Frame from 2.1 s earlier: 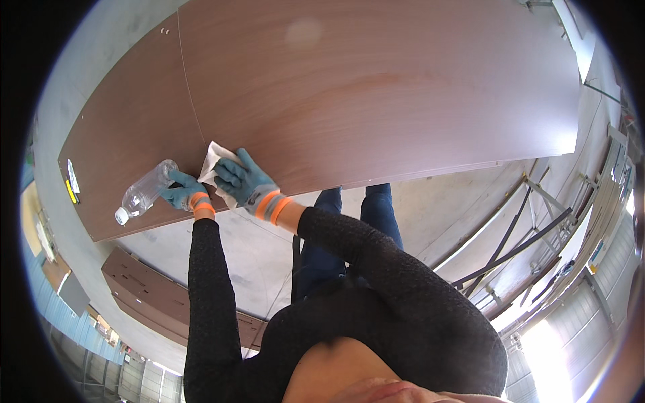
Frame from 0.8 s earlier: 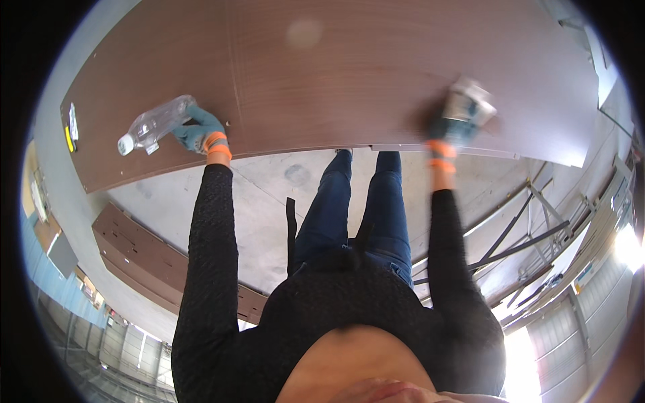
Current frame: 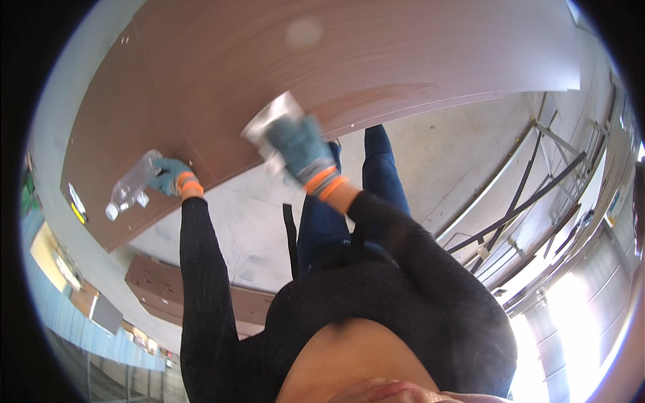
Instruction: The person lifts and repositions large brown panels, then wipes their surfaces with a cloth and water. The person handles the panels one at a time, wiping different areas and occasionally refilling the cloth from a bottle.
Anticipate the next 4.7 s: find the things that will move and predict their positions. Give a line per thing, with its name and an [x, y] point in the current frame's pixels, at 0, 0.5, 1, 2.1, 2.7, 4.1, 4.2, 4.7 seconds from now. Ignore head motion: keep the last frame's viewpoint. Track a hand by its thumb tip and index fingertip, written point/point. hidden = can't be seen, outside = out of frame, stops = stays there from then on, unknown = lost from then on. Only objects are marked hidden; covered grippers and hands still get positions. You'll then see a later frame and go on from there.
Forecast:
white wiping cloth: [273, 123] [501, 73] [497, 60] [570, 80] [566, 75] [560, 79] stops
left hand: [157, 158]/[151, 171] [186, 167]/[171, 188] [419, 51]/[384, 30] [518, 25]/[506, 2] [513, 25]/[509, 8] [519, 27]/[516, 12] stops
right hand: [289, 152]/[273, 132] [483, 84]/[491, 68] [497, 80]/[500, 62] [564, 78]/[572, 78] [563, 80]/[569, 73] [557, 81]/[558, 78] [558, 82]/[560, 76] [553, 95]/[549, 94]

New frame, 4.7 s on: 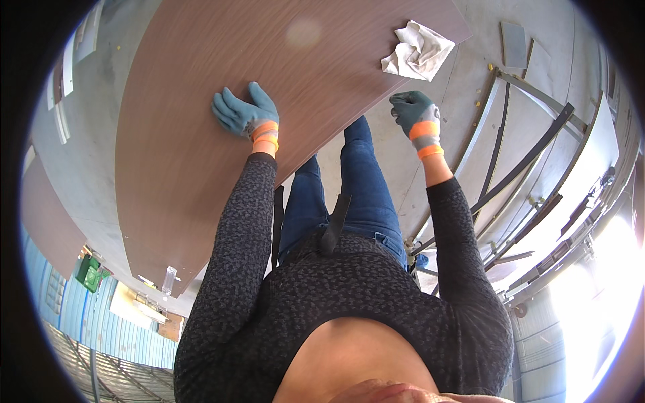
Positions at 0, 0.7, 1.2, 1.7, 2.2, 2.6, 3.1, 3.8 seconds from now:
white wiping cloth: [417, 52] [417, 52] [417, 52] [417, 52] [417, 52] [417, 52] [422, 45] [448, 32]
right hand: [395, 99]/[393, 98] [377, 90]/[383, 96] [380, 95]/[385, 101] [378, 95]/[382, 102] [377, 91]/[378, 99] [375, 96]/[373, 105] [389, 57]/[425, 40] [442, 52]/[444, 32]

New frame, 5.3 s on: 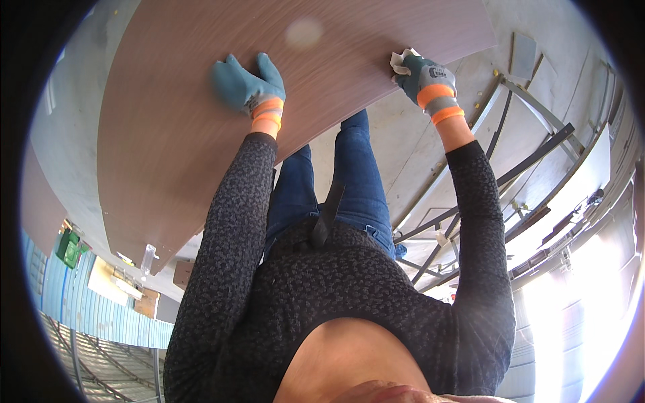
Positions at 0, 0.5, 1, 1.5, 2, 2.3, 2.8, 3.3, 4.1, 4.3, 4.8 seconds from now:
white wiping cloth: [404, 63] [414, 58] [413, 59] [309, 105] [507, 24] [475, 28] [463, 2] outside outside [266, 60] [212, 149]
right hand: [398, 77]/[401, 67] [405, 69]/[408, 62] [403, 69]/[410, 62] [313, 130]/[303, 122] [517, 25]/[517, 21] [460, 42]/[461, 25] unknown

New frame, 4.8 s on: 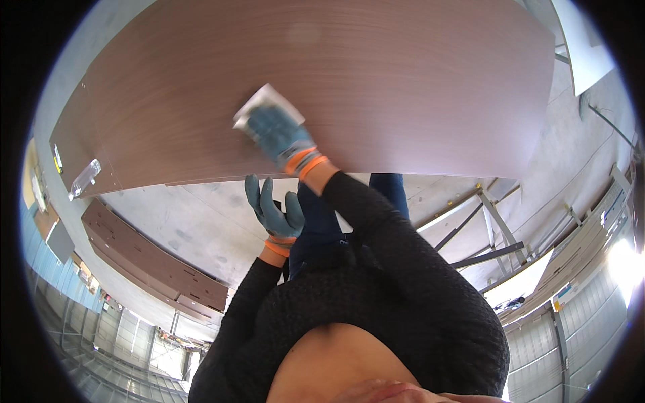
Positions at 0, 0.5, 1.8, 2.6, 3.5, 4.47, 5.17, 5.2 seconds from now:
white wiping cloth: [267, 109] [538, 143] [159, 122] [143, 140] [122, 116] outside [526, 27] [528, 32]
left hand: [290, 193]/[267, 179] [373, 194]/[365, 175] [176, 210]/[158, 207] [148, 125]/[134, 138] [129, 105]/[115, 114] outside [540, 42]/[537, 24] [541, 46]/[539, 28]
right hand: [266, 139]/[251, 122] [536, 136]/[535, 139] [178, 165]/[166, 161] [387, 79]/[396, 55] [394, 81]/[400, 61] [433, 94]/[449, 71] [499, 109]/[515, 109] [499, 110]/[516, 109]

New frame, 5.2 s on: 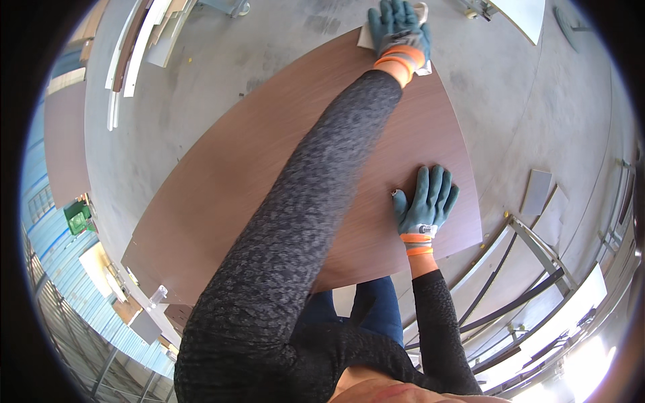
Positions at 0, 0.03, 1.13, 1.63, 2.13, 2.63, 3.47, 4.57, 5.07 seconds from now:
white wiping cloth: [395, 35] [406, 37] [251, 236] [176, 257] [264, 107] [455, 153] [259, 322] [504, 163] [379, 221]
left hand: [425, 36]/[405, 13] [433, 37]/[415, 14] [272, 258]/[247, 244] [180, 251]/[176, 254] [292, 106]/[261, 88] [449, 179]/[470, 158] [253, 322]/[250, 325] [501, 164]/[503, 160] [365, 235]/[382, 219]
right hand: [401, 191]/[429, 171] [402, 191]/[430, 171] [427, 176]/[445, 159] [437, 176]/[453, 160] [411, 186]/[429, 169] [438, 199]/[454, 184] [445, 171]/[463, 163] [413, 196]/[431, 182] [421, 181]/[432, 171]

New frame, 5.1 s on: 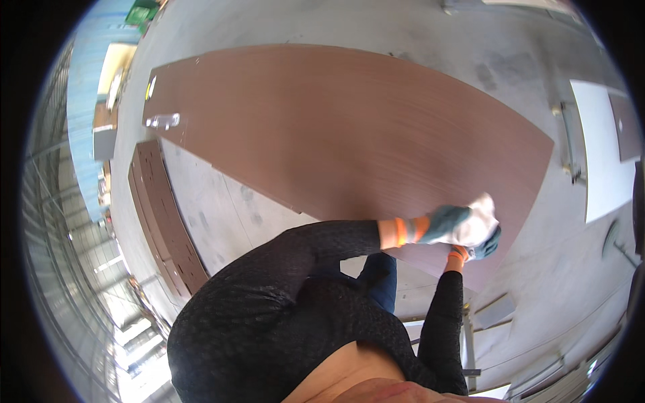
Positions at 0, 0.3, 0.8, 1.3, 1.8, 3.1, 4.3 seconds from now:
white wiping cloth: [476, 222] [316, 190] [311, 171] [228, 130] [181, 195] [220, 117] [185, 108]
large brown wood-grain panel: [343, 126] [343, 126] [343, 126] [343, 126] [343, 126] [343, 126] [345, 141]
left hand: [465, 222]/[472, 223] [302, 192]/[313, 190] [310, 192]/[308, 171] [232, 144]/[223, 136] [193, 185]/[184, 185] [211, 132]/[209, 125] [235, 180]/[250, 185]
right hand: [480, 224]/[491, 224] [468, 213]/[482, 214] [308, 166]/[315, 150] [295, 148]/[301, 134] [242, 135]/[247, 123] [275, 109]/[278, 98] [359, 54]/[382, 59]

